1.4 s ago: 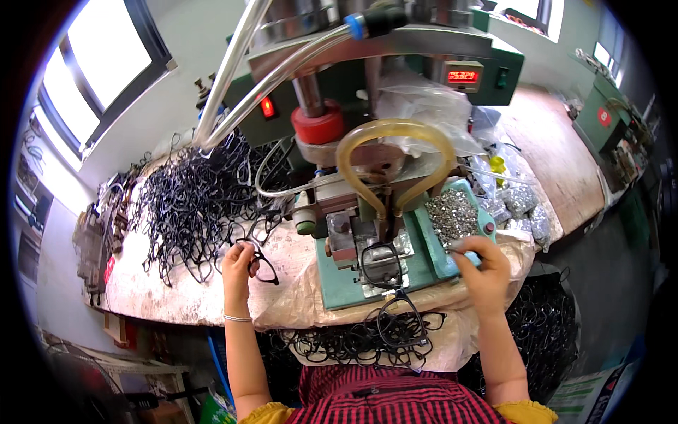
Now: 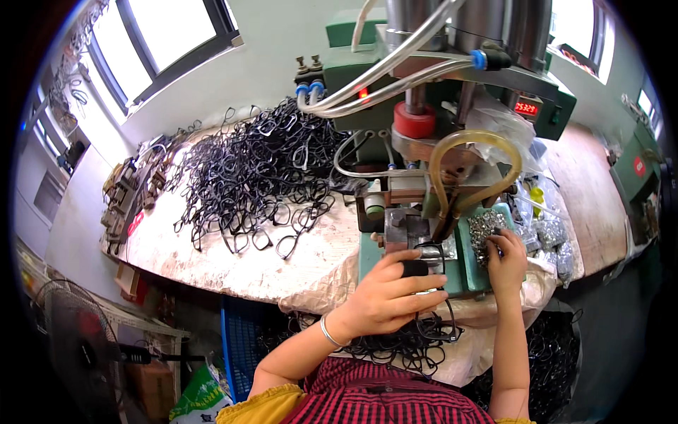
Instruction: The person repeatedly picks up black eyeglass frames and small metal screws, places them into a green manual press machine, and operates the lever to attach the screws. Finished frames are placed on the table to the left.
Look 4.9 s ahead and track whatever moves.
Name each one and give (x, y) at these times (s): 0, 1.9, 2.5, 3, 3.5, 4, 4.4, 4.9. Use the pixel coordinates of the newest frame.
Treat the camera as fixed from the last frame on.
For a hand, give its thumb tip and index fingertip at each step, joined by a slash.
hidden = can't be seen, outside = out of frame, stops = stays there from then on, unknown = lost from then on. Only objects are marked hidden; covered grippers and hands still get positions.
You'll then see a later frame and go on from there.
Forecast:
black eyeglass frame: hidden (375, 286) (436, 290) (432, 291) (432, 291) (432, 291) hidden hidden
black eyeglass frame: hidden hidden (294, 247) (289, 248) (244, 248) (309, 258) (328, 188) (435, 289)
left hand: (425, 303)/(438, 291) (369, 235)/(379, 245) (444, 276)/(454, 294) (292, 238)/(286, 240) (238, 232)/(238, 234) (311, 247)/(313, 238) (325, 176)/(350, 186) (444, 277)/(447, 290)
right hand: (493, 245)/(495, 240) (446, 254)/(463, 219) (491, 245)/(494, 239) (496, 223)/(494, 215) (513, 275)/(515, 268) (447, 238)/(462, 215) (442, 242)/(457, 205) (489, 250)/(494, 244)

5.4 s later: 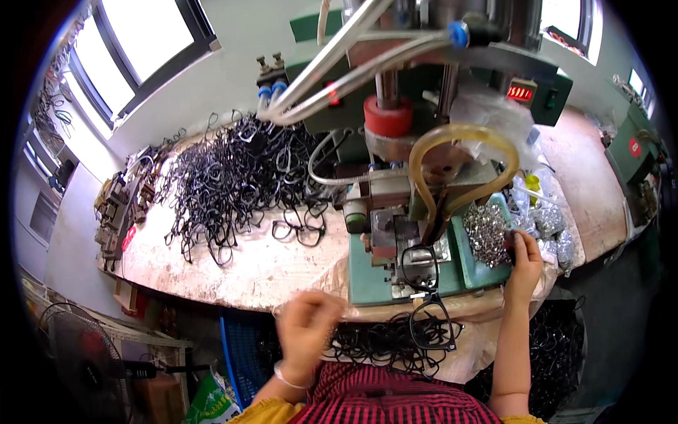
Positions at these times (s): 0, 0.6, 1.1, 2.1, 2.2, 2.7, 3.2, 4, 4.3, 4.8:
black eyeglass frame: (296, 232) (305, 251) (295, 251) (415, 292) (415, 292) (426, 295) (426, 295) hidden hidden hidden
black eyeglass frame: hidden hidden hidden (323, 244) (323, 244) (323, 244) (293, 239) (281, 259) (430, 285) (427, 296)
left hand: (335, 304)/(336, 303) (307, 250)/(306, 245) (279, 241)/(288, 236) (428, 268)/(434, 293) (425, 271)/(437, 293) (277, 243)/(276, 245) (289, 221)/(292, 226) (279, 269)/(287, 262) (425, 309)/(437, 299) (334, 321)/(336, 311)
right hand: (513, 238)/(511, 232) (504, 259)/(506, 253) (440, 234)/(450, 216) (474, 223)/(477, 217) (467, 213)/(470, 208) (494, 221)/(493, 216) (512, 270)/(515, 264) (434, 246)/(447, 213) (488, 244)/(492, 235) (498, 234)/(497, 228)

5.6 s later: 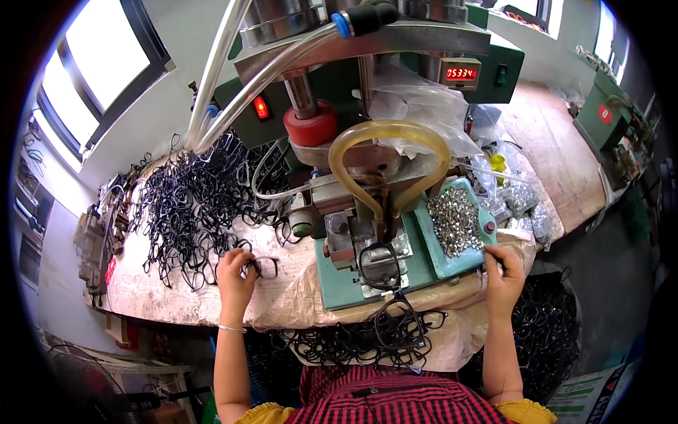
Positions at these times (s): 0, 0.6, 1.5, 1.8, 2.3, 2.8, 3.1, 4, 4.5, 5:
black eyeglass frame: (255, 265) (295, 286) (385, 293) (387, 296) (387, 296) (387, 296) (387, 296) hidden hidden hidden
black eyeglass frame: hidden hidden (243, 263) (243, 263) (251, 261) (259, 255) (270, 303) (383, 297) stops
black eyeglass frame: hidden hidden hidden hidden hidden hidden hidden hidden (223, 268) (241, 257)
left hand: (252, 263)/(249, 256) (280, 266)/(293, 267) (374, 308)/(388, 314) (219, 287)/(218, 286) (247, 251)/(241, 243) (264, 251)/(268, 251) (288, 294)/(286, 293) (339, 319)/(337, 308) (234, 252)/(229, 255) (240, 249)/(247, 258)
right hand: (483, 257)/(485, 249) (390, 235)/(402, 200) (434, 210)/(434, 207) (475, 220)/(473, 212) (480, 246)/(483, 239) (396, 229)/(405, 208) (387, 235)/(398, 200) (459, 219)/(458, 214) (450, 207)/(448, 201) (443, 237)/(442, 229)

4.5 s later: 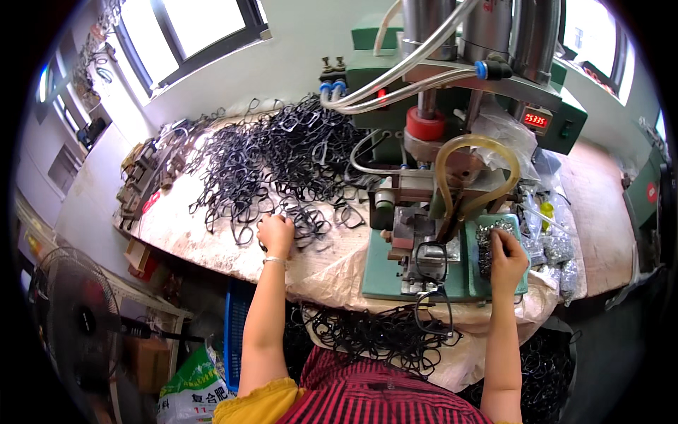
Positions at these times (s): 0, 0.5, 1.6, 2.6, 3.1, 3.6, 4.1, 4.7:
black eyeglass frame: (271, 233) (299, 227) (427, 292) (424, 292) (424, 292) (424, 292) (424, 292) hidden
black eyeglass frame: hidden hidden hidden hidden (289, 238) (351, 194) (355, 219) (445, 291)
small bunch of black eyeglass frames: (376, 335) (376, 335) (376, 335) (305, 349) hidden hidden hidden hidden
left hand: (288, 222)/(282, 223) (302, 219)/(305, 229) (428, 298)/(439, 292) (329, 330)/(319, 325) (292, 239)/(284, 241) (375, 207)/(378, 199) (398, 237)/(401, 233) (417, 298)/(433, 282)
right hand: (498, 238)/(498, 233) (487, 261)/(488, 253) (494, 257)/(499, 253) (502, 246)/(503, 242) (474, 258)/(478, 244) (441, 237)/(456, 211) (450, 248)/(463, 220) (510, 257)/(515, 250)

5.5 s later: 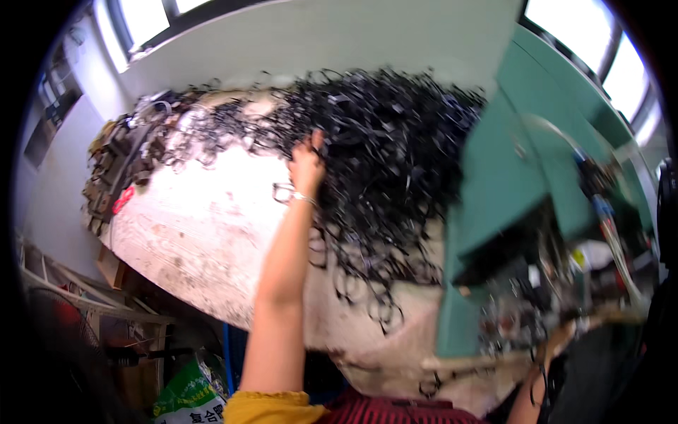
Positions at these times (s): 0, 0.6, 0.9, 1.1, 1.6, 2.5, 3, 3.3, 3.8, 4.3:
black eyeglass frame: hidden hidden (381, 231) (346, 244) (405, 239) (531, 366) (531, 366) (531, 366) (531, 366) hidden
black eyeglass frame: hidden hidden hidden hidden hidden hidden (397, 248) (396, 274) (401, 304) (500, 390)
large heap of black eyeglass frames: (371, 159) (475, 261) stops
left hand: (310, 153)/(306, 136) (383, 298)/(385, 296) (391, 228)/(387, 227) (348, 226)/(350, 223) (401, 230)/(417, 227) (453, 386)/(462, 384) (408, 243)/(397, 242) (400, 258)/(392, 263) (404, 282)/(396, 283) (514, 377)/(521, 378)
right hand: (554, 324)/(560, 321) (543, 320)/(553, 303) (546, 320)/(557, 291) (547, 345)/(561, 302) (543, 313)/(548, 311) (558, 303)/(557, 303) (550, 305)/(554, 298) (553, 333)/(556, 328) (541, 316)/(553, 293) (546, 321)/(555, 309)

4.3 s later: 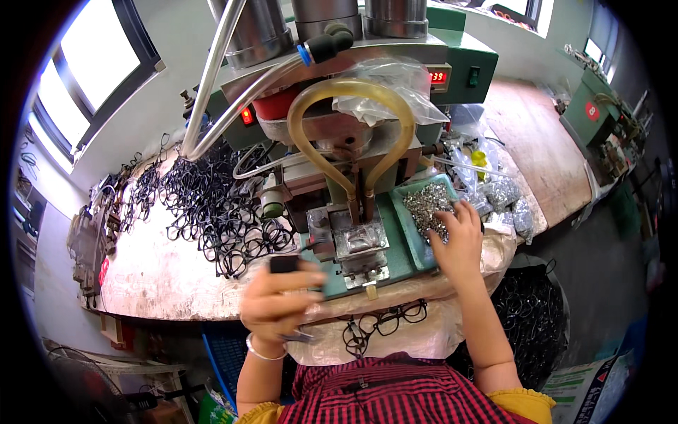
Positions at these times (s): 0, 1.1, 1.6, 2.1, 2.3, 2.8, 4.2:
black eyeglass frame: (291, 305) (363, 285) (363, 285) (363, 285) (363, 285) hidden hidden
black eyeglass frame: hidden hidden (233, 235) (239, 253) (249, 235) (374, 276) (363, 282)
left hand: (309, 292)/(317, 293) (266, 233)/(262, 228) (237, 219)/(242, 223) (236, 255)/(241, 245) (268, 241)/(275, 237) (364, 292)/(375, 279) (267, 250)/(268, 242)
right hand: (428, 234)/(431, 218) (424, 200)/(425, 196) (422, 239)/(422, 230) (362, 229)/(374, 198) (363, 236)/(372, 201) (432, 219)/(435, 214) (382, 222)/(384, 210)

